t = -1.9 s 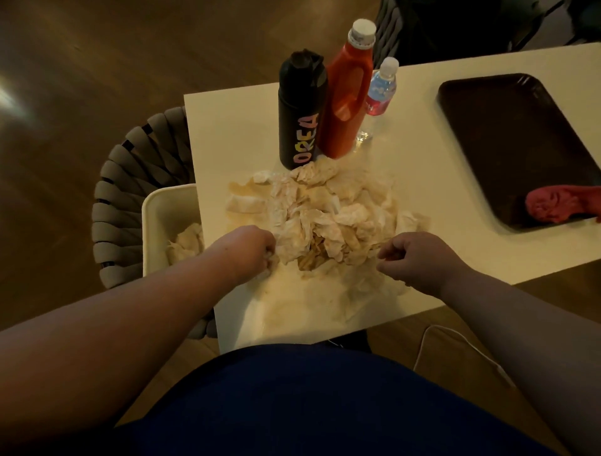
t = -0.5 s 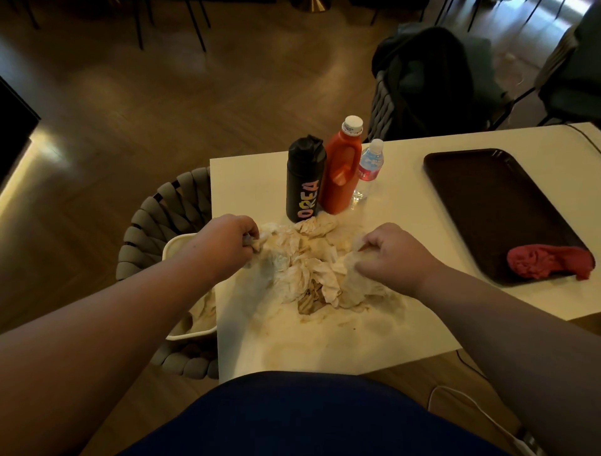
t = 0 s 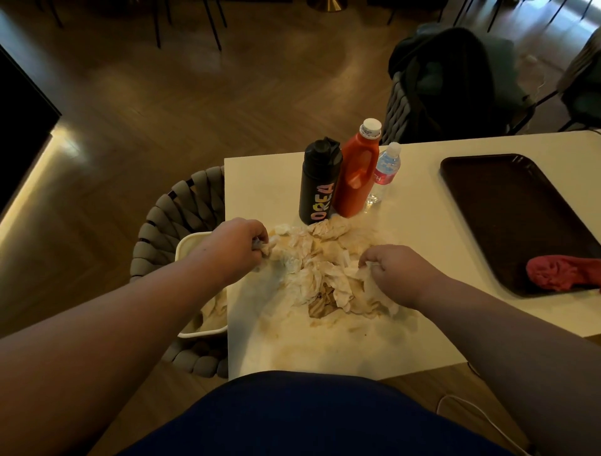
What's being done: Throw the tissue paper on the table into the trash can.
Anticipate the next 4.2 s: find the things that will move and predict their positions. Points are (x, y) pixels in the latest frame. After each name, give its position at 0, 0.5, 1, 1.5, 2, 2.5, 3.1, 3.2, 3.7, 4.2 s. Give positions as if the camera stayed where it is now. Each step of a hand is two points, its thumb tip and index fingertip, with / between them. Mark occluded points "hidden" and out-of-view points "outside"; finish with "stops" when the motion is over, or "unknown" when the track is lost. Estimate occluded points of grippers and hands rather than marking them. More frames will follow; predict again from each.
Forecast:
stained white tissue: (270, 246) (208, 261) hidden hidden hidden hidden hidden hidden hidden hidden
thin white tissue: (373, 280) (352, 255) (301, 255) (239, 267) (215, 286) hidden hidden hidden hidden hidden
crumpled white tissue: (338, 284) (338, 284) (338, 284) (338, 284) (338, 284) (338, 284) (348, 272) (343, 266) (296, 269) (245, 249)
large stained tissue: (361, 269) (361, 269) (361, 269) (361, 269) (361, 269) (361, 269) (361, 269) (361, 269) (351, 275) (349, 245)
left hand: (258, 248)/(267, 240) (206, 250)/(206, 237) (273, 283)/(265, 222) (227, 266)/(235, 259) (211, 296)/(210, 265) (340, 275)/(345, 252) (337, 270)/(349, 253) (333, 263)/(342, 245) (286, 263)/(290, 245) (234, 243)/(234, 225)
right hand: (376, 263)/(359, 266) (354, 261)/(338, 234) (302, 264)/(311, 228) (290, 269)/(297, 236) (376, 289)/(384, 270) (398, 296)/(396, 283) (407, 298)/(408, 286) (397, 289)/(397, 273) (369, 277)/(355, 272) (344, 235)/(340, 225)

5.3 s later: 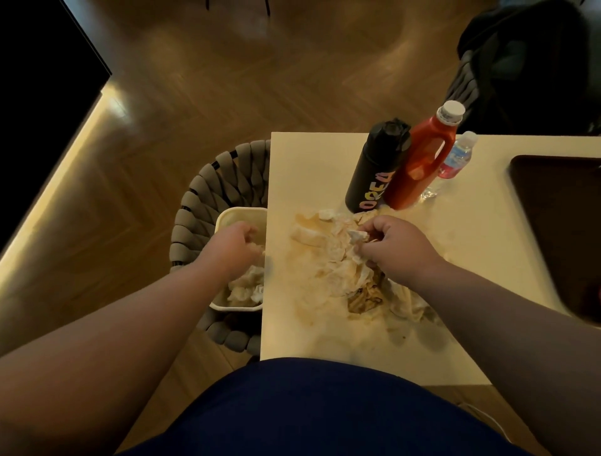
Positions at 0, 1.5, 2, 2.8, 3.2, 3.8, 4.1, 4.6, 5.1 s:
small folded white tissue: (309, 237) (309, 237) (305, 238) (298, 240) (282, 233) (294, 225) (289, 233) (246, 251) hidden
damp white tissue: (346, 277) (346, 277) (346, 277) (349, 263) (346, 255) (325, 239) (299, 234) (252, 259) hidden
left hand: (257, 247)/(256, 227) (297, 247)/(295, 211) (337, 247)/(337, 229) (300, 238)/(304, 235) (276, 232)/(284, 228) (319, 247)/(307, 209) (301, 242)/(298, 222) (244, 266)/(242, 229) (296, 238)/(291, 209)
right hand: (355, 247)/(354, 233) (406, 273)/(414, 251) (440, 296)/(451, 276) (353, 282)/(344, 268) (361, 252)/(354, 242) (335, 237)/(337, 221) (301, 237)/(303, 224) (332, 244)/(333, 230) (389, 258)/(389, 244)

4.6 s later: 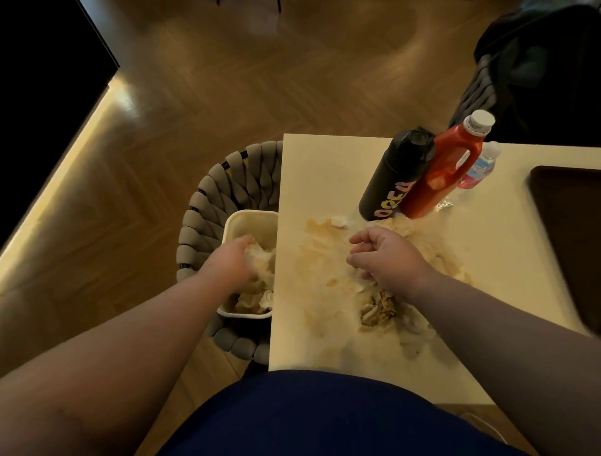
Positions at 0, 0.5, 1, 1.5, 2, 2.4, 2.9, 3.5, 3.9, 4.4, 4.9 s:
stained crumpled tissue: (361, 245) (361, 245) (373, 244) (368, 246) (343, 262) (304, 246) (259, 256) (258, 247) (258, 247) hidden hidden
brown soaked tissue wad: (377, 308) (377, 308) (377, 308) (377, 308) (375, 305) (387, 273) (378, 261) (377, 269) (344, 258) (269, 232) hidden
left hand: (254, 272)/(252, 233) (309, 246)/(304, 215) (367, 243)/(378, 232) (358, 235)/(366, 233) (326, 246)/(335, 241) (293, 235)/(298, 226) (251, 243)/(253, 238) (258, 253)/(243, 216) (350, 277)/(352, 234) (282, 243)/(281, 224) (272, 242)/(263, 196)
right hand: (348, 255)/(349, 240) (407, 271)/(407, 257) (467, 310)/(466, 296) (423, 325)/(418, 306) (380, 313)/(373, 295) (383, 285)/(385, 266) (374, 273)/(377, 249) (371, 279)/(377, 256) (341, 272)/(352, 252) (352, 275)/(358, 251) (400, 287)/(409, 269)

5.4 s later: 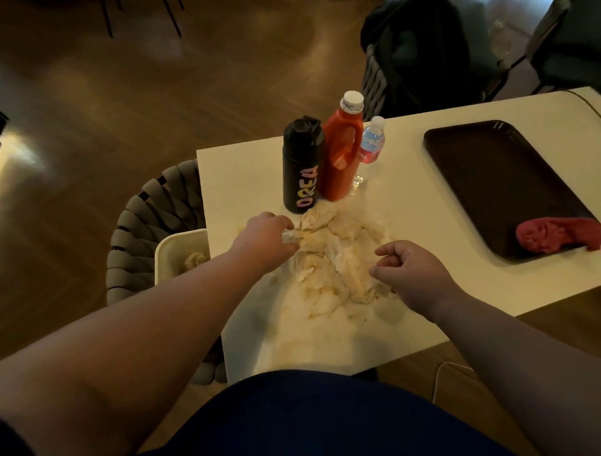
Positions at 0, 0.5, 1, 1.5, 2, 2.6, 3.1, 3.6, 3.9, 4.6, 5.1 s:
small twisted white tissue: (291, 236) (297, 238) (274, 242) (241, 247) (219, 233) (191, 255) hidden hidden hidden hidden hidden
thin stained tissue: (315, 246) (315, 246) (313, 250) (284, 248) (238, 235) (208, 263) hidden hidden hidden hidden hidden
thin damp tissue: (346, 263) (346, 263) (346, 263) (346, 263) (346, 263) (346, 263) (346, 263) (346, 263) (368, 258) (336, 222) (293, 226)
white tissue sheet: (410, 260) (410, 260) (410, 260) (410, 260) (410, 260) (410, 260) (410, 260) (410, 260) (410, 260) (402, 262) (388, 232)
left hand: (296, 241)/(294, 226) (282, 241)/(289, 245) (271, 241)/(274, 231) (241, 248)/(241, 237) (220, 230)/(214, 219) (183, 261)/(172, 234) (224, 235)/(219, 218) (351, 271)/(352, 245) (348, 268)/(357, 262) (317, 236)/(323, 227) (280, 235)/(285, 225)
right hand: (371, 268)/(375, 255) (393, 278)/(396, 265) (320, 260)/(318, 238) (297, 245)/(295, 246) (223, 232)/(220, 231) (238, 235)/(235, 224) (316, 235)/(311, 228) (407, 269)/(404, 263) (423, 283)/(419, 275) (409, 272)/(406, 266) (395, 236)/(394, 225)

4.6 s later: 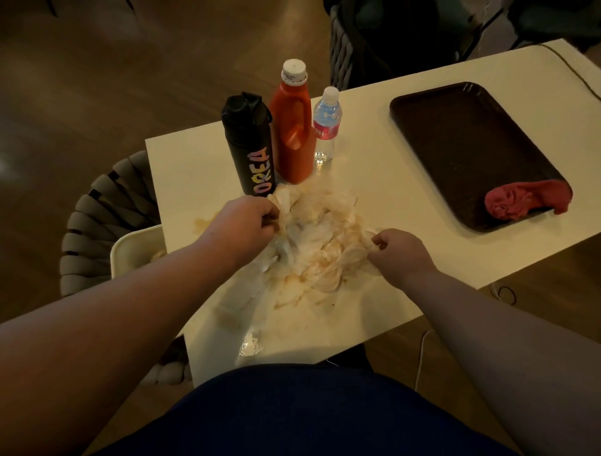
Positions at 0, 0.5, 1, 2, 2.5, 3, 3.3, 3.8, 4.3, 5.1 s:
thin damp tissue: (285, 209) (243, 216) (178, 249) hidden hidden hidden hidden hidden hidden hidden
white tissue sheet: (366, 243) (343, 215) (278, 231) (143, 265) (109, 274) (146, 301) hidden hidden hidden hidden
crumpled beige tissue: (278, 202) (278, 202) (278, 202) (278, 202) (278, 202) (278, 202) (278, 202) (286, 197) (278, 197) (192, 226)
pale stained tissue: hidden (312, 210) (312, 210) (312, 210) (312, 210) (312, 210) (312, 210) (312, 210) (312, 210) (295, 208)
left hand: (272, 224)/(278, 214) (232, 227)/(238, 215) (169, 259)/(175, 250) (172, 287)/(130, 227) (127, 285)/(126, 280) (157, 294)/(150, 281) (215, 251)/(211, 233) (284, 214)/(286, 195) (267, 202)/(269, 198) (184, 237)/(181, 230)
right hand: (374, 252)/(371, 246) (351, 218)/(349, 206) (285, 224)/(283, 206) (156, 246)/(158, 226) (155, 259)/(152, 253) (232, 238)/(229, 235) (300, 231)/(301, 222) (355, 243)/(359, 231) (340, 218)/(343, 201) (308, 203)/(304, 197)

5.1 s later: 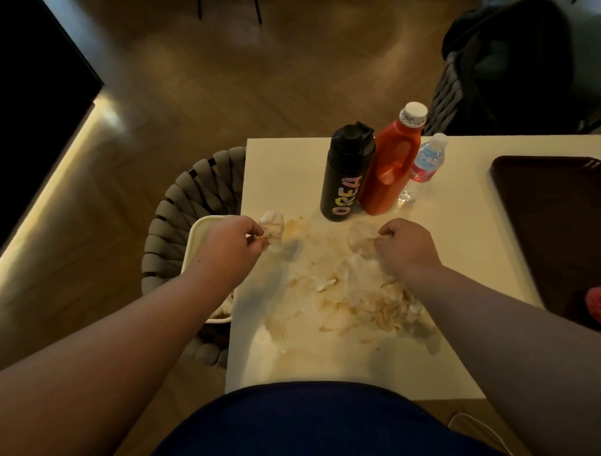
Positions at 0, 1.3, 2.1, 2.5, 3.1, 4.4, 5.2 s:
pale stained tissue: (366, 239) (330, 252) (218, 242) (222, 245) stops
white tissue scrap: (362, 275) (362, 275) (362, 275) (362, 275) (362, 275) (349, 266) (318, 225)
small stained tissue scrap: hidden hidden hidden hidden (449, 304) (422, 287) (388, 248)
left hand: (263, 237)/(261, 229) (235, 228)/(226, 201) (208, 235)/(213, 222) (213, 248)/(208, 222) (361, 279)/(375, 248) (347, 253)/(351, 242) (308, 232)/(310, 228)
right hand: (383, 238)/(379, 232) (343, 246)/(342, 238) (290, 242)/(289, 228) (359, 263)/(358, 251) (471, 310)/(468, 299) (423, 295)/(424, 303) (412, 255)/(386, 233)

